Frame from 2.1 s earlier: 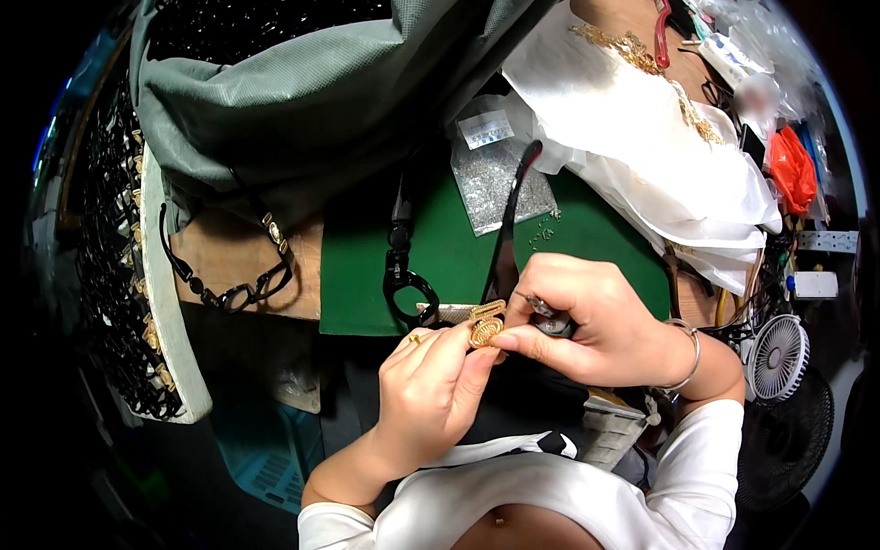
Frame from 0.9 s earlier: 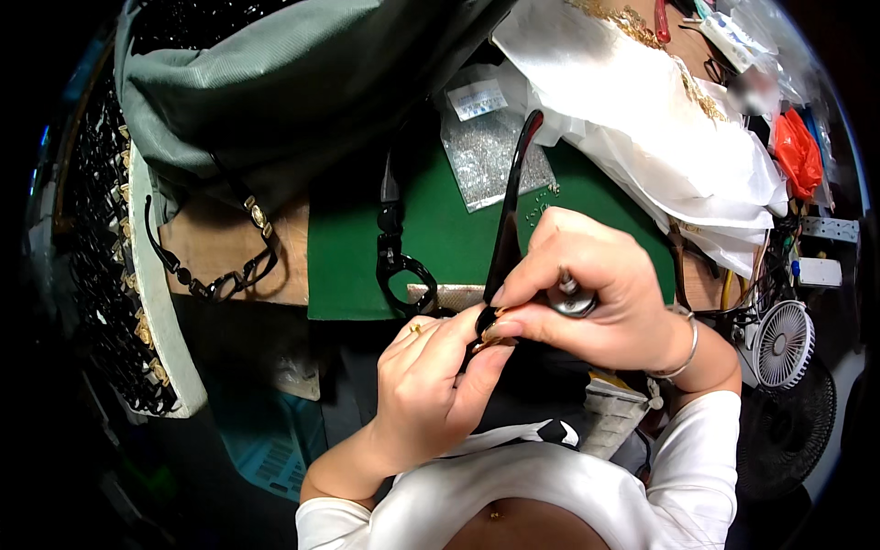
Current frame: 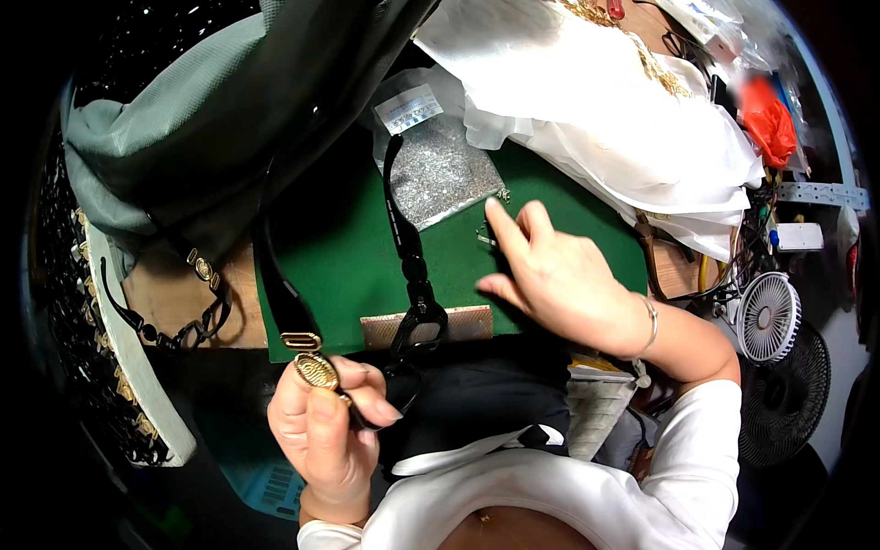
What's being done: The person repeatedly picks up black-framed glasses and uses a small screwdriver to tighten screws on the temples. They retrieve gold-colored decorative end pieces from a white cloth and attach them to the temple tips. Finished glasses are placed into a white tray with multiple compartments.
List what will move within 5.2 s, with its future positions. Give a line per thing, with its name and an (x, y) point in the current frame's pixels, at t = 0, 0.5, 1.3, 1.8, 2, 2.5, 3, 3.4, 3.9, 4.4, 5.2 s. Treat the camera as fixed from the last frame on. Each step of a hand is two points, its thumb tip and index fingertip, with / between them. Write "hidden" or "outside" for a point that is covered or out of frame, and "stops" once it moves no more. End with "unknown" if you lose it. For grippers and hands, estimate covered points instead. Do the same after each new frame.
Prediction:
black glasses frame: (392, 368) (388, 378) (486, 431) (470, 439) (477, 439) (480, 436) (468, 434) (499, 406) (479, 415) (487, 417) (412, 374)
teal and red electric screwdriver: (529, 268) (539, 273) (528, 274) (502, 366) (493, 378) (503, 382) (542, 334) (521, 274) (512, 276) (501, 373) (541, 287)
gold decorative piece: (312, 363) (295, 396) (388, 386) hidden hidden hidden hidden (394, 385) (387, 334) (404, 342) (297, 336)
left hand: (315, 393)/(350, 364) (251, 375)/(288, 369) (368, 350)/(418, 321) (379, 336)/(431, 313) (380, 335)/(429, 309) (388, 333)/(439, 305) (349, 333)/(386, 357) (375, 365)/(427, 332) (373, 322)/(419, 284) (385, 329)/(430, 299) (281, 315)/(310, 290)
right hand: (498, 284)/(503, 214) (524, 279)/(516, 244) (523, 277)/(502, 241) (479, 367)/(442, 362) (466, 361)/(433, 368) (463, 355)/(443, 355) (511, 346)/(486, 319) (510, 267)/(497, 238) (516, 273)/(491, 236) (456, 352)/(436, 358) (513, 272)/(502, 266)

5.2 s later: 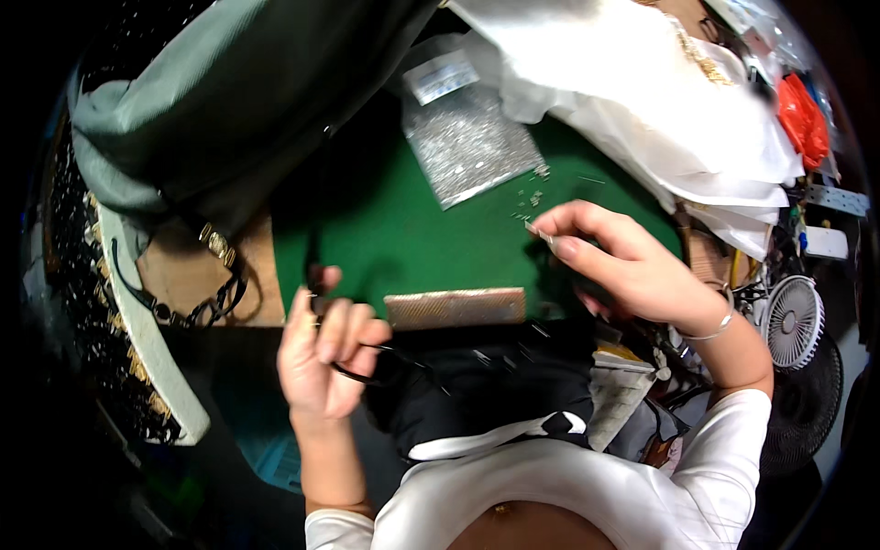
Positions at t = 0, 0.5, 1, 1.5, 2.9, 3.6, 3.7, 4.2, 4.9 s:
black glasses frame: (440, 360) (398, 323) (405, 354) (429, 315) (415, 376) (504, 456) (503, 456) (508, 454) (515, 449)
teal and red electric screwdriver: (584, 272) (661, 234) (708, 63) (596, 309) (577, 263) (541, 383) (534, 383) (539, 385) (539, 367)
gold decorative piece: hidden hidden (688, 27) (500, 346) (303, 425) hidden hidden hidden hidden
left hand: (299, 293)/(332, 266) (476, 364)/(456, 334) (458, 469)/(397, 400) (493, 366)/(481, 315) (265, 404)/(301, 395) (400, 336)/(457, 307) (399, 335)/(455, 306) (415, 326)/(468, 302) (424, 314)/(474, 293)
right hand: (557, 254)/(543, 247) (616, 213)/(608, 201) (692, 42)/(698, 56) (516, 353)/(536, 330) (572, 260)/(554, 220) (511, 382)/(474, 371) (502, 383)/(467, 373) (499, 377)/(478, 363) (503, 364)/(486, 353)

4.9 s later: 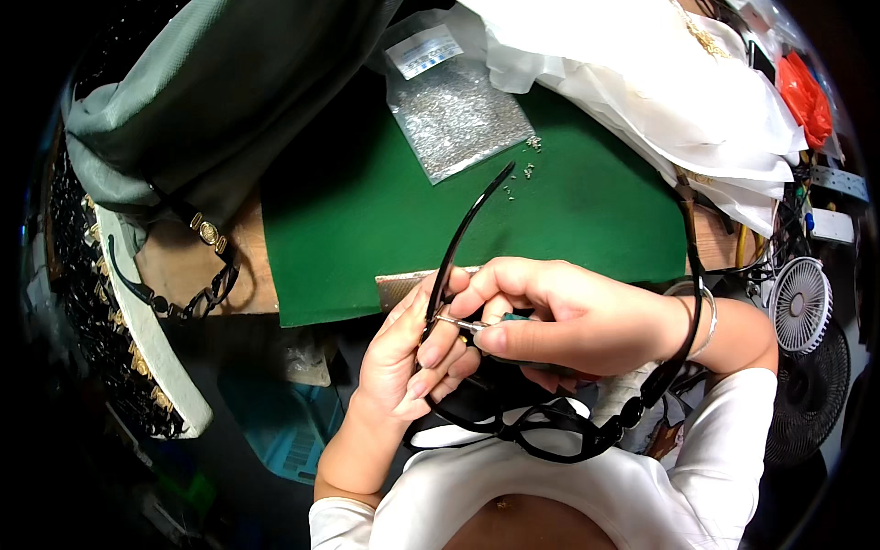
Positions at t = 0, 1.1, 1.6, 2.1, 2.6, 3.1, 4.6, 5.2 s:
black glasses frame: (507, 430) (516, 366) (501, 407) (508, 411) (512, 409) (513, 404) (205, 291) (205, 291)
teal and red electric screwdriver: (529, 344) (556, 240) (530, 342) (524, 353) (530, 359) (554, 243) (580, 162) (590, 200)
gold decorative piece: hidden (404, 307) (402, 307) (424, 306) (425, 310) hidden hidden hidden
left hand: (411, 292)/(462, 270) (383, 292)/(431, 234) (385, 280)/(438, 240) (408, 285)/(457, 253) (414, 283)/(461, 254) (390, 280)/(432, 237) (182, 324)/(173, 314) (192, 447)/(196, 429)
right hand: (489, 339)/(475, 330) (554, 240)/(528, 201) (485, 323)/(451, 324) (479, 329)/(456, 322) (480, 325)/(464, 321) (530, 251)/(525, 219) (580, 164)/(576, 120) (262, 370)/(264, 358)

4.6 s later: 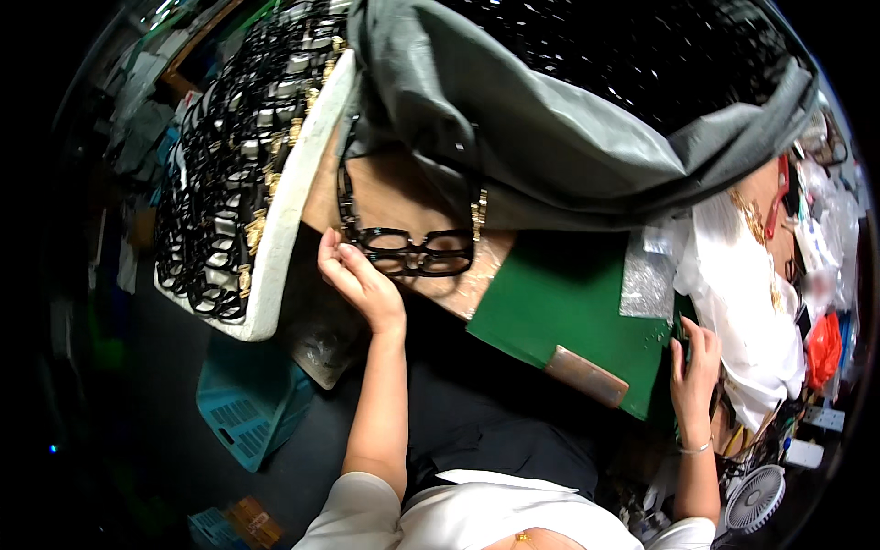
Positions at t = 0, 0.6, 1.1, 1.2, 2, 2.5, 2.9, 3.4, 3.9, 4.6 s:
white compartment tray full of glasses: (247, 172) (247, 172) (220, 192) (223, 188) (152, 384) (170, 400) (179, 403) (184, 419) (187, 399) (285, 373)
left hand: (342, 248)/(331, 232) (190, 335)/(201, 324) (177, 276)/(190, 258) (186, 285)/(196, 265) (224, 466)/(223, 437) (277, 506)/(270, 488) (285, 482)/(279, 468) (281, 459)/(287, 463) (315, 442)/(320, 443) (347, 406)/(350, 409)
right hand: (681, 345)/(693, 321) (384, 344)/(387, 337) (304, 216)/(301, 219) (306, 220)/(306, 217) (261, 387)/(273, 342) (271, 405)/(268, 389) (278, 383)/(280, 379) (287, 348)/(290, 352) (330, 366)/(346, 356) (374, 391)/(380, 370)

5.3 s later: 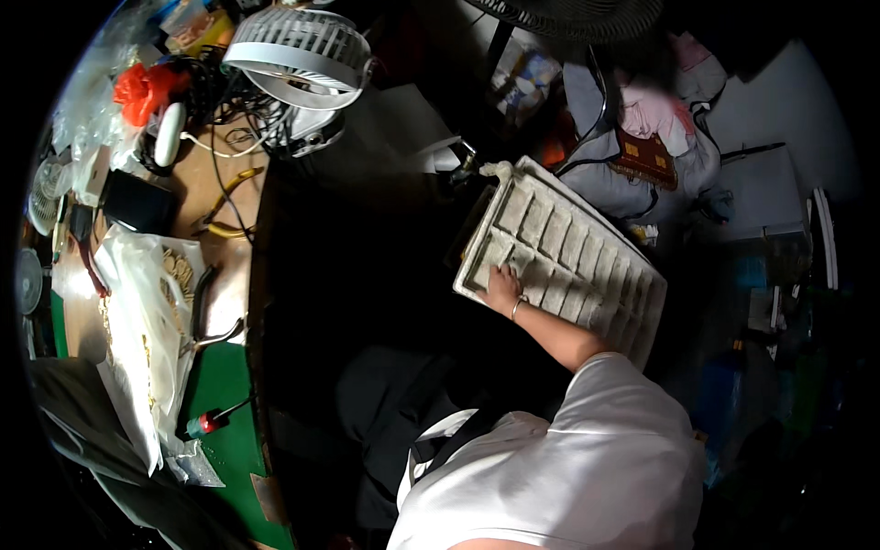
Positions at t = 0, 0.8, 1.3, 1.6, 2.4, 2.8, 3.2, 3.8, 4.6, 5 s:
teal and red electric screwdriver: (206, 423) (206, 423) (206, 423) (206, 423) (206, 423) (206, 423) (206, 423) (206, 423) (207, 404) (193, 402)
white compartment tray: (567, 268) (666, 344) (130, 455) outside outside outside outside outside outside outside
gold decorative piece: hidden hidden hidden hidden (233, 524) (237, 533) outside outside outside hidden
left hand: (324, 525)/(334, 527) (319, 482)/(308, 472) outside outside outside outside outside outside outside (125, 482)/(125, 479)
right hand: (475, 289)/(487, 269) (655, 185)/(677, 171) outside outside (260, 478)/(250, 480) (260, 464)/(256, 470) (252, 474)/(246, 479) unknown

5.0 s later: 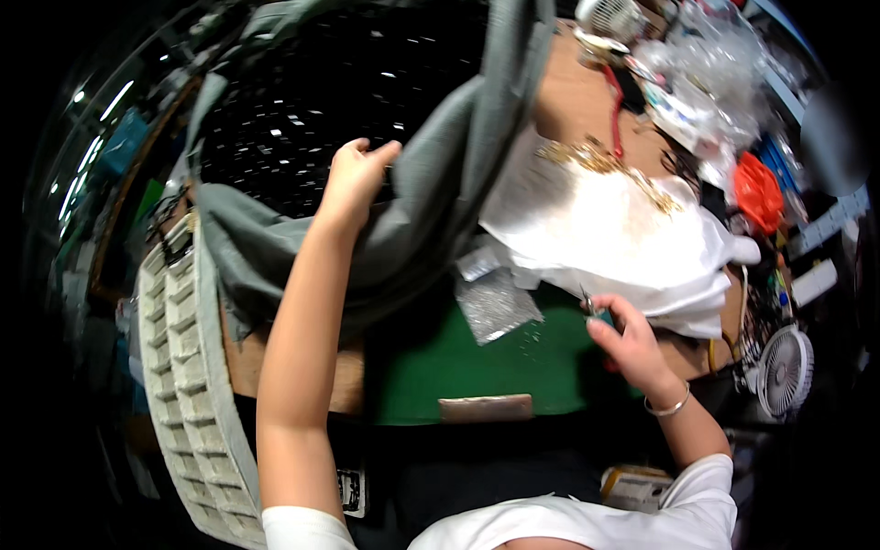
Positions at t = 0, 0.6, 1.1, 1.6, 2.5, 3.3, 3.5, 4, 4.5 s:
black glasses frame: hidden (285, 129) (333, 384) (474, 384) (476, 399) (460, 425) (475, 431) (536, 446) (521, 456)
teal and red electric screwdriver: (604, 327) (612, 176) (587, 168) (587, 351) (533, 370) (585, 359) (584, 357) (575, 359) (547, 426)
gold decorative piece: hidden hidden (568, 148) (537, 379) (496, 410) (392, 429) (418, 425) (477, 413) hidden
left hand: (402, 144)/(387, 138) (288, 114)/(267, 86) (265, 389)/(284, 347) (493, 423)/(486, 387) (502, 418)/(504, 408) (384, 425)/(379, 391) (370, 405)/(393, 417) (464, 389)/(499, 389) (470, 393)/(507, 387)
right hand: (594, 327)/(594, 307) (594, 172)/(602, 172) (577, 160)/(571, 158) (540, 378)/(546, 367) (498, 401)/(507, 386) (572, 365)/(573, 336) (580, 364)/(573, 340) (576, 361)/(563, 335) (532, 411)/(506, 418)

